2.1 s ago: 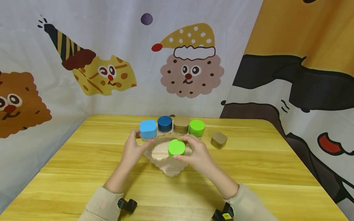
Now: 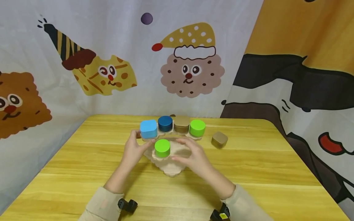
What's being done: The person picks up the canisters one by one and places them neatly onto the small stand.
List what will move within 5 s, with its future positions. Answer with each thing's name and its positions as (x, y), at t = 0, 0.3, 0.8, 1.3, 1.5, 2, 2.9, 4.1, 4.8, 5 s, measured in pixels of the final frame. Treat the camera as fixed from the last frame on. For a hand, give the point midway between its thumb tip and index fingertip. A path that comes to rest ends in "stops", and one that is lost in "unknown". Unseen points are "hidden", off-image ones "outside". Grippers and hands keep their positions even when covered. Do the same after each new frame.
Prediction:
square gold canister: (220, 140) (220, 140) (220, 140) (220, 140) (220, 140) (220, 140) (220, 139) (221, 134) (215, 135) (209, 139)
right hand: (175, 150) (187, 153) (210, 148) (222, 140) (223, 139) (222, 137) (221, 137) (222, 133) (215, 134) (209, 138)

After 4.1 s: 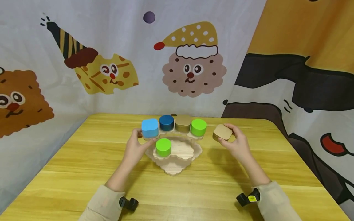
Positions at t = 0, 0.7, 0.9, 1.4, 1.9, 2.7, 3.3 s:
square gold canister: (222, 133) (217, 135) (211, 138) (196, 144) (186, 146) (184, 148) (184, 147)
right hand: (223, 132) (217, 134) (211, 137) (195, 144) (186, 146) (183, 147) (183, 146)

